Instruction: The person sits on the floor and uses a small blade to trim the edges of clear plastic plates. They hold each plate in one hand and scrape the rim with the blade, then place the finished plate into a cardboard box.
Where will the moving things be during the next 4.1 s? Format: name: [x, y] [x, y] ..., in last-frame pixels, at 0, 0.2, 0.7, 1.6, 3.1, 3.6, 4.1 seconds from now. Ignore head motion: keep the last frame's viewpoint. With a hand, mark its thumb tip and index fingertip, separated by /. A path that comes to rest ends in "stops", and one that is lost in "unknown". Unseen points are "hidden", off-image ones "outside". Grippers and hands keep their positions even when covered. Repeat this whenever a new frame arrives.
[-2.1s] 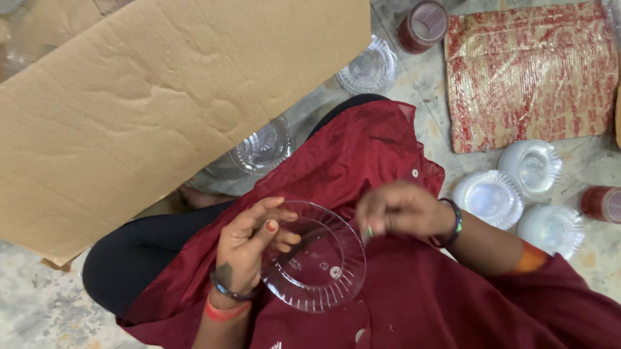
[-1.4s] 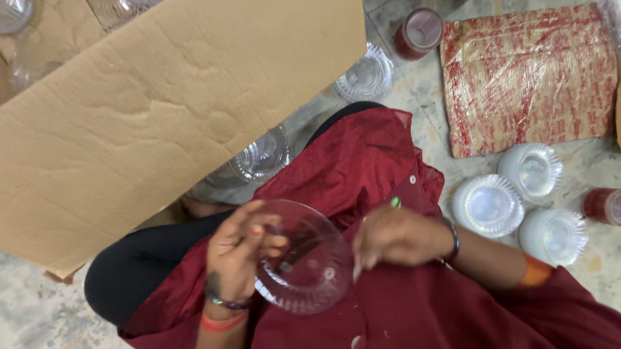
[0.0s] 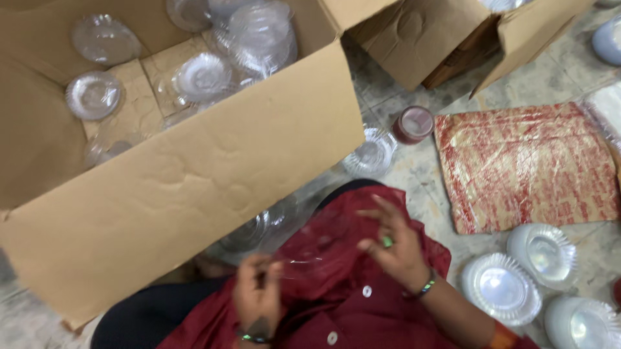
green-handled blade: [387, 241] [379, 251] [376, 288] [398, 282] [384, 178] [369, 208] [392, 224]
clear plastic plate: [312, 242] [318, 247] [298, 285] [316, 259] [361, 161] [366, 159] [366, 159]
left hand: [276, 264]/[267, 256] [299, 275]/[285, 253] [258, 272]/[255, 246] [278, 268]/[268, 247] unknown
right hand: [363, 239]/[377, 200] [347, 241]/[349, 204] [347, 279]/[340, 237] [373, 271]/[380, 237] [376, 169]/[394, 156] [360, 200]/[368, 184] [375, 212]/[381, 195]

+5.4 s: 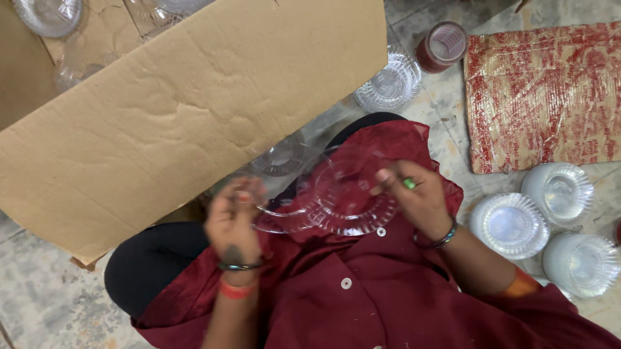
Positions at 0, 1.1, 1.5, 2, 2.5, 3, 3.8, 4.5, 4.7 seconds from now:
green-handled blade: [408, 182] [421, 208] [432, 195] [421, 206] [416, 210] [475, 155] [456, 125] [397, 202] [402, 209]
clear plastic plate: [351, 190] [334, 175] [346, 176] [346, 205] [329, 178] [441, 91] [400, 81] stops
clear plastic plate: [277, 194] hidden hidden [283, 157] [283, 157] [283, 157] [282, 156] [333, 195] [340, 222]
left hand: [246, 195]/[245, 184] [290, 177]/[269, 145] [301, 187]/[286, 161] [300, 175]/[308, 162] [266, 164]/[267, 147] [288, 182]/[279, 161] [312, 183]/[300, 150] [298, 219]/[276, 180] [304, 215]/[296, 181]
right hand: [383, 176]/[383, 184] [392, 203]/[401, 155] [399, 185]/[403, 164] [391, 197]/[389, 163] [388, 205]/[395, 158] [468, 125]/[483, 104] [436, 118]/[440, 106] [368, 196]/[365, 160] [376, 202]/[368, 172]

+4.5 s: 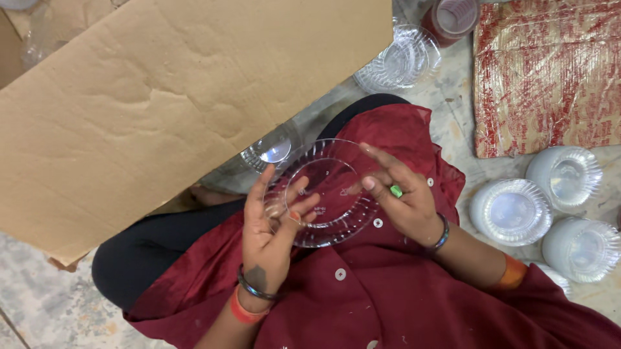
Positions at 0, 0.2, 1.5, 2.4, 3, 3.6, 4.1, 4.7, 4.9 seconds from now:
green-handled blade: [396, 191] [401, 199] [431, 221] [369, 194] [380, 210] [406, 231] [404, 211] [384, 225] [409, 215]
clear plastic plate: [325, 193] [333, 223] [338, 200] [345, 232] [354, 236] [355, 242] [355, 250] [358, 259] [348, 259]
left hand: [292, 209]/[268, 168] [298, 205]/[289, 169] [297, 201]/[286, 168] [339, 215]/[342, 208] [351, 223]/[354, 220] [351, 229]/[356, 226] [345, 230]/[349, 228] [343, 233]/[347, 233] [335, 230]/[337, 231]
right hand: [365, 185]/[363, 146] [373, 190]/[365, 159] [401, 211]/[403, 178] [380, 198]/[378, 191] [391, 208]/[384, 204] [413, 223]/[410, 227] [406, 223]/[411, 227] [402, 221]/[403, 224] [414, 231]/[415, 236]

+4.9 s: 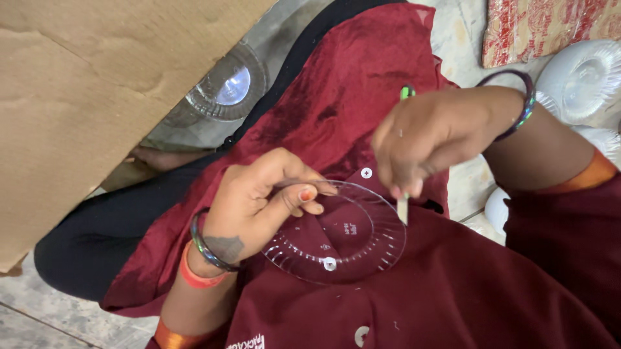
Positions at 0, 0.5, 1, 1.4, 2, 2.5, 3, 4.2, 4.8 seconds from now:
green-handled blade: [405, 160] [408, 172] outside outside [447, 63] [413, 91] [420, 104] [395, 127] [396, 122]
clear plastic plate: [333, 231] [335, 214] outside outside stops
clear plastic plate: hidden hidden hidden hidden hidden hidden [201, 90] [290, 104] [304, 138]
left hand: [315, 186]/[318, 185] [298, 160]/[298, 154] [251, 69]/[226, 54] [208, 75]/[190, 77] [148, 75]/[138, 74] [139, 69]/[127, 64] [163, 70]/[148, 69] [243, 131]/[207, 87] [251, 123]/[248, 84]
right hand: [410, 179]/[411, 185] [413, 171]/[409, 165] outside outside [411, 30]/[419, 10] [375, 69]/[394, 85] [380, 85]/[383, 85] [360, 109]/[377, 42] [359, 112]/[355, 57]

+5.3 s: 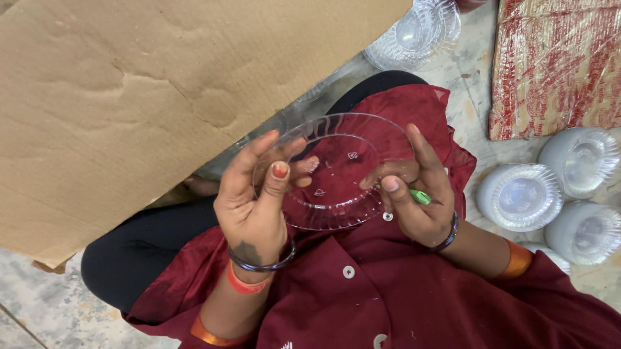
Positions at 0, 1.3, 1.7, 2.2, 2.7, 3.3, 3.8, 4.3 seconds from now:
green-handled blade: [418, 196] [396, 186] [401, 225] [428, 241] [407, 238] [404, 243] [397, 238] [409, 238]
clear plastic plate: [337, 172] [355, 254] [360, 264] [350, 269] [354, 270] [342, 265] [353, 272] [349, 267]
left hand: [280, 166]/[270, 133] [312, 212]/[322, 195] [320, 222]/[333, 207] [308, 224]/[319, 211] [313, 225]/[326, 213] [302, 223]/[311, 208] [315, 227]/[327, 217] [309, 224]/[319, 210]
right hand: [391, 180]/[414, 127] [413, 189]/[395, 175] [412, 228]/[405, 221] [435, 239]/[431, 241] [421, 243]/[421, 242] [409, 244]/[404, 237] [406, 240]/[401, 235] [416, 246]/[411, 241]

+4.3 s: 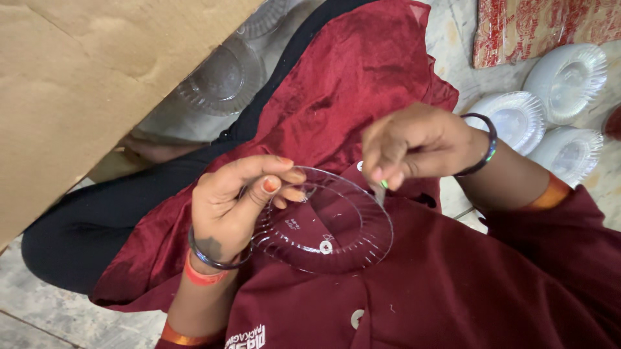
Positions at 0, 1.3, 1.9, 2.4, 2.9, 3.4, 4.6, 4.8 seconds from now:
green-handled blade: [383, 183] [361, 185] [370, 203] [377, 193] [361, 204] [354, 191] outside outside
clear plastic plate: [321, 220] [312, 219] [309, 219] [296, 216] [295, 216] [298, 211] outside outside
left hand: [273, 179]/[283, 163] [258, 181]/[264, 162] [252, 180]/[258, 162] [241, 178]/[245, 161] [241, 179]/[242, 159] [242, 180]/[241, 160] [204, 78]/[175, 80] [189, 79]/[169, 81]
right hand: [391, 190]/[386, 186] [375, 190]/[374, 183] [380, 200]/[382, 200] [376, 212]/[378, 211] [368, 212]/[369, 209] [367, 197]/[366, 191] outside outside

